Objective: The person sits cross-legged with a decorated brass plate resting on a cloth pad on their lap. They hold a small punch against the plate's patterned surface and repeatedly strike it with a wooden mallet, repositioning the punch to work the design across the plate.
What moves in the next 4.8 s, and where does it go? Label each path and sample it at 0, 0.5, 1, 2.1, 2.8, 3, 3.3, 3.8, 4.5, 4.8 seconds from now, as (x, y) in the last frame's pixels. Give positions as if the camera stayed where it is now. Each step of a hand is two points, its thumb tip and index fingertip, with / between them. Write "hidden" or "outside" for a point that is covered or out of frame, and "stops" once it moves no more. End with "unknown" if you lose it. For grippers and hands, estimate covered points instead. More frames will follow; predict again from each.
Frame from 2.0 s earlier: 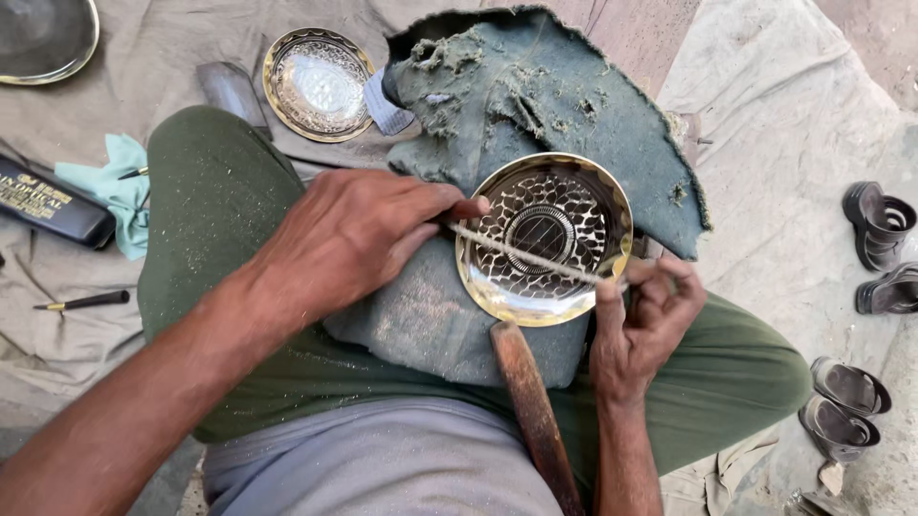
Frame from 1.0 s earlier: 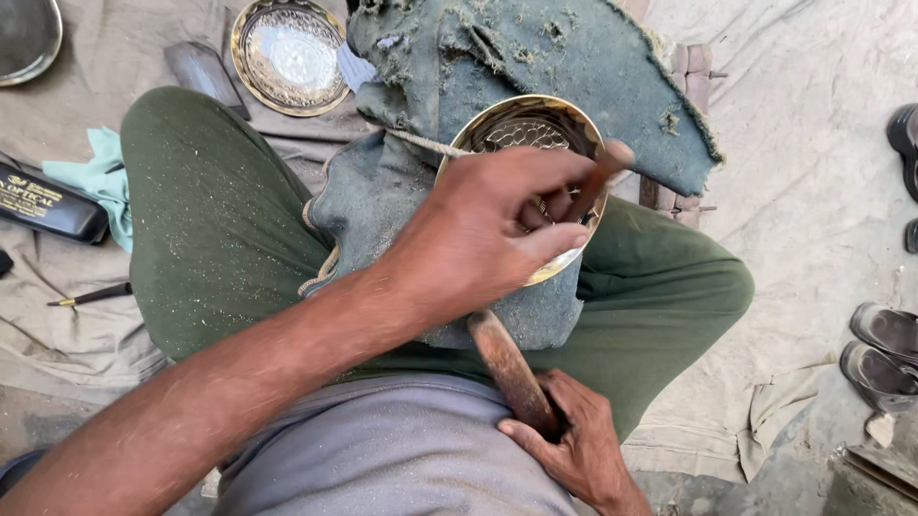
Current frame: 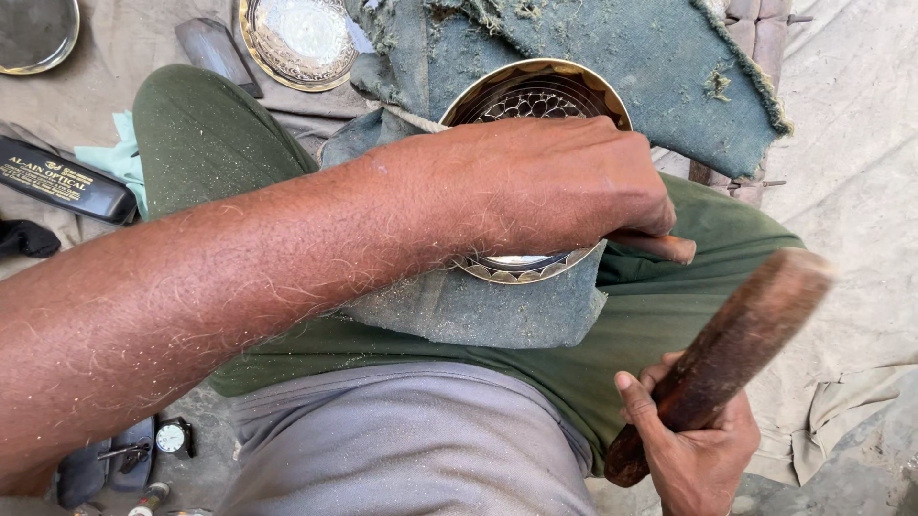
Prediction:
wooden mallet stick: (721, 365) (724, 373) (759, 241) (809, 248) (811, 285) (865, 261) (883, 310) (879, 259) (864, 201) (911, 140)
small rusty metal punch: (657, 245) (661, 253) (566, 142) (534, 70) (629, 160) (633, 173) (628, 174) (608, 151) (601, 151) (599, 149)
left hand: (676, 272)/(604, 233) (674, 278)/(613, 239) (558, 185)/(558, 131) (551, 138)/(558, 67) (597, 209)/(665, 136) (593, 210)/(656, 142) (584, 212)/(648, 155) (589, 204)/(641, 131) (590, 199)/(609, 126) (579, 198)/(599, 130)
right hand: (626, 378)/(662, 365) (631, 369)/(652, 372) (640, 265)/(678, 256) (679, 220)/(707, 220) (721, 301)/(774, 265) (750, 307)/(800, 287) (762, 323)/(796, 317) (762, 330)/(802, 326) (789, 303)/(825, 249) (836, 237)/(871, 170)

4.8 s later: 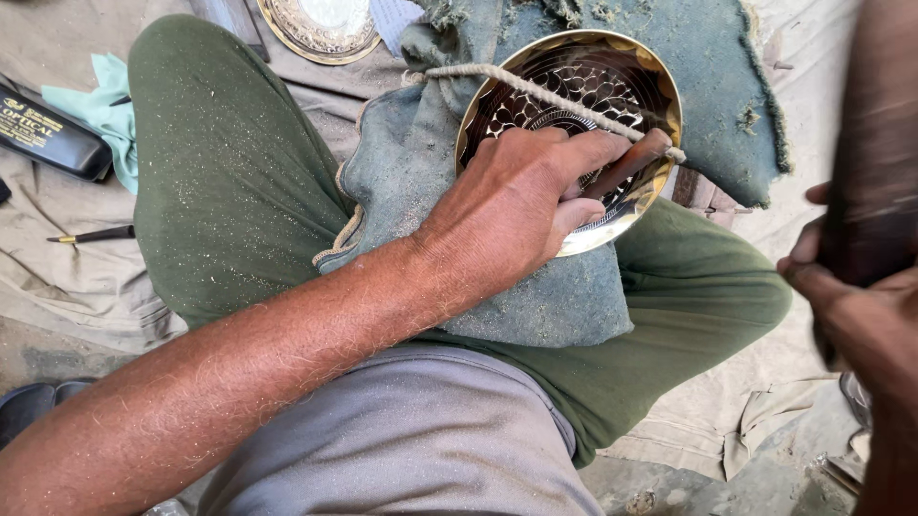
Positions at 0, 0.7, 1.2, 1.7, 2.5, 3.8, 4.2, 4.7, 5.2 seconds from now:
wooden mallet stick: (875, 193) (864, 262) (776, 224) (816, 204) (755, 232) (825, 297) (747, 253) (706, 259) (691, 259)
small rusty metal punch: (625, 166) (623, 174) (619, 183) (616, 181) (612, 190) (600, 193) (594, 198) (589, 200) (583, 202)
left hand: (599, 210)/(628, 149) (596, 213)/(627, 150) (598, 224)/(616, 172) (592, 224)/(616, 167) (576, 217)/(607, 177) (594, 201)/(602, 183) (604, 197)/(587, 197) (580, 208)/(579, 193) (610, 196)/(562, 198)
right hand: (794, 265)/(830, 211) (789, 276)/(810, 236) (772, 284)/(795, 249) (771, 290)/(791, 250) (753, 304)/(777, 265) (752, 305)/(797, 257) (716, 330)/(738, 279) (696, 342)/(715, 301) (686, 340)/(701, 307)

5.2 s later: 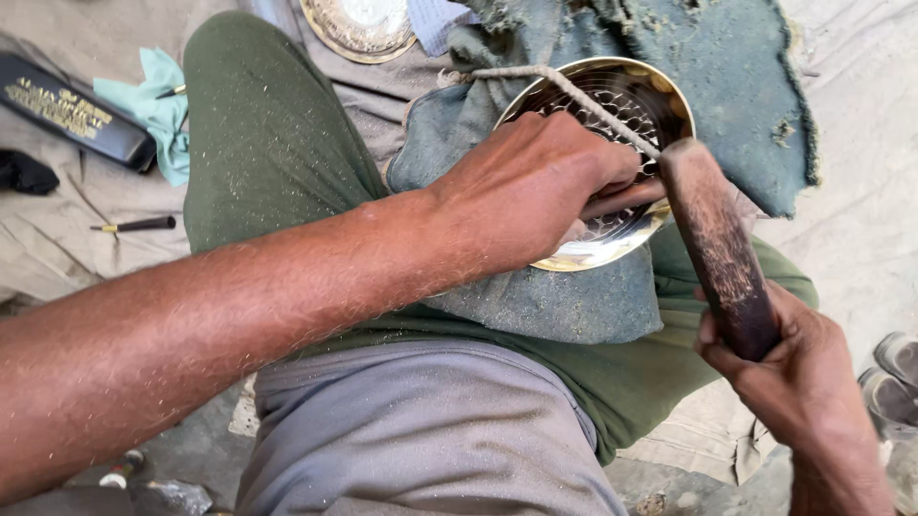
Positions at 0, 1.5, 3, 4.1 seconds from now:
engraved brass plate with dark pattern: (598, 140) (598, 140) (598, 140) (608, 162)
wooden mallet stick: (721, 258) (810, 314) (597, 397) (597, 397)
small rusty metal punch: (624, 199) (616, 198) (558, 57) (478, 128)
off-white cord: (578, 96) (578, 96) (578, 96) (598, 157)
left hand: (653, 195)/(601, 195) (642, 193)/(589, 192) (551, 102)/(553, 60) (528, 200)/(501, 128)
right hand: (709, 338)/(725, 307) (719, 325)/(749, 284) (678, 328)/(676, 312) (668, 218)/(699, 172)

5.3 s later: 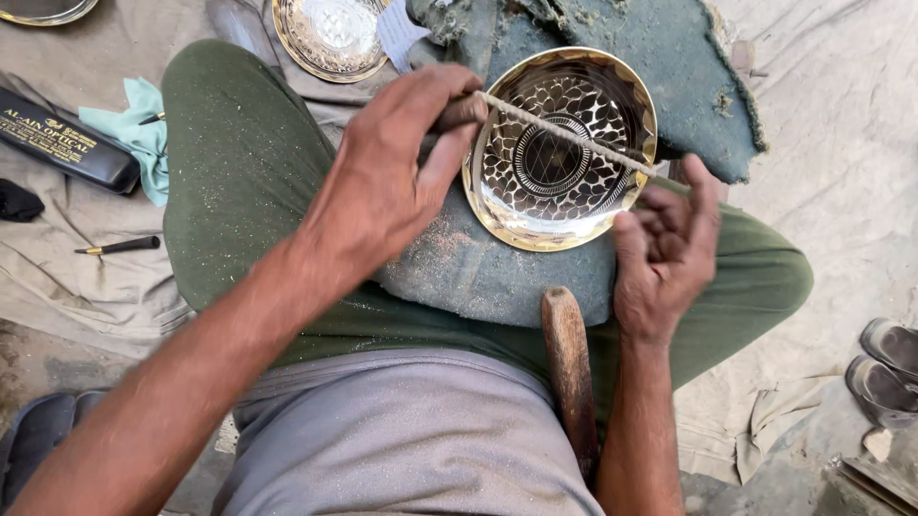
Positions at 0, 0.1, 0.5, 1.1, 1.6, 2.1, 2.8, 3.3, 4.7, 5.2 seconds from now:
wooden mallet stick: (571, 384) (571, 384) (570, 372) (803, 259) (824, 187) (813, 180) (810, 220) (785, 187) (797, 262) (801, 267)
small rusty metal punch: (459, 113) (453, 125) (600, 171) (603, 179) (601, 176) (600, 183) (602, 188) (601, 188) stops
off-white cord: (567, 135) (529, 130) stops
left hand: (462, 130)/(474, 97) (438, 153)/(467, 107) (582, 221)/(579, 188) (585, 226)/(595, 184) (587, 230)/(575, 197) (577, 233)/(573, 204) (577, 231)/(576, 206) (575, 230)/(574, 202) (569, 233)/(571, 197) (564, 233)/(566, 197)
right hand: (631, 213)/(687, 171) (656, 234)/(699, 200) (554, 415)/(566, 388) (719, 303)/(760, 265) (774, 250)/(783, 220) (769, 267)/(770, 224) (759, 280)/(778, 241) (747, 284)/(759, 242) (742, 278)/(774, 242) (737, 287)/(751, 281)

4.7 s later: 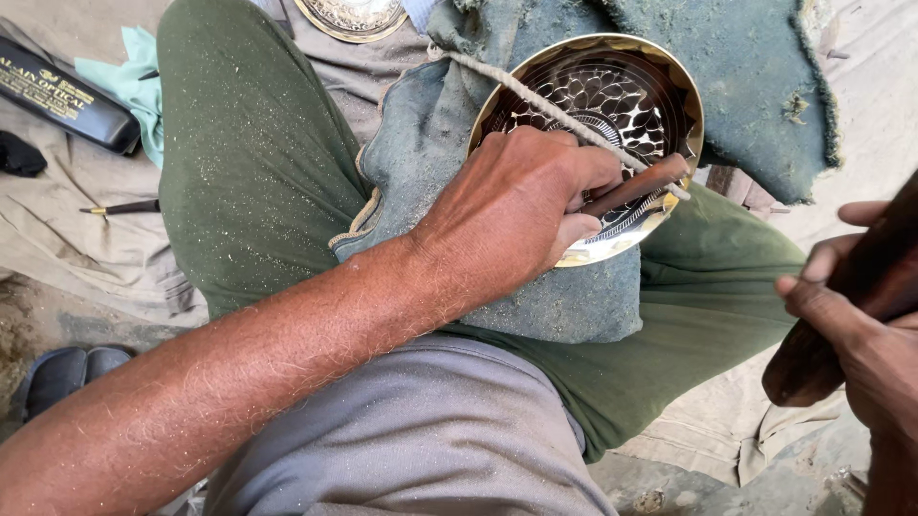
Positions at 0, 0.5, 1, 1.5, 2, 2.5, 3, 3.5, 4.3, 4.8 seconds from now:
wooden mallet stick: (861, 287) (864, 293) (865, 296) (866, 295) (865, 293) (869, 250) (863, 260) (863, 243) (806, 246) (753, 239)
small rusty metal punch: (635, 186) (632, 186) (630, 185) (629, 187) (627, 187) (623, 186) (622, 187) (620, 188) (621, 191) (619, 195)
left hand: (597, 233)/(604, 192) (592, 232)/(599, 192) (589, 225)/(600, 186) (588, 224)/(605, 183) (582, 223)/(597, 187) (597, 212)/(590, 190) (589, 209)/(589, 188) (590, 200)/(590, 183) (603, 189)/(586, 190) (619, 193)/(586, 194)
right hand: (786, 289)/(830, 252) (777, 297)/(795, 293) (795, 292)/(844, 244) (788, 284)/(842, 234) (785, 296)/(837, 246) (757, 300)/(799, 251) (751, 307)/(791, 267) (748, 314)/(785, 287) (736, 309)/(765, 268) (723, 321)/(751, 280)

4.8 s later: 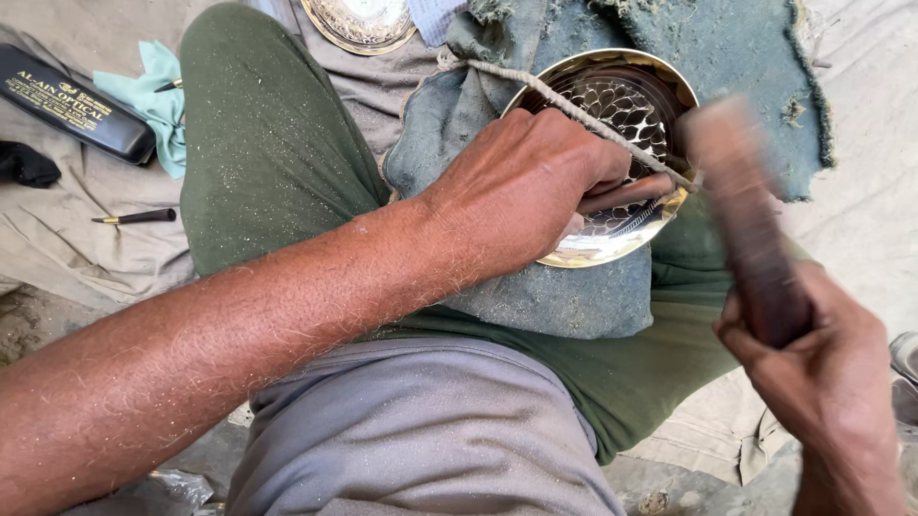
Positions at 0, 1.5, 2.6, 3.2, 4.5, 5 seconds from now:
wooden mallet stick: (750, 236) (819, 260) (794, 266) (804, 286) (780, 288) (781, 319)
left hand: (627, 192)/(595, 195) (659, 195)/(587, 195) (657, 179)/(598, 192) (649, 196)/(587, 195) (664, 215)/(593, 201) (654, 210)/(596, 198)
right hand: (724, 316)/(749, 276) (703, 337)/(731, 298) (710, 333)/(752, 299) (699, 352)/(709, 336) (674, 334)/(697, 328) (677, 333)/(699, 323)

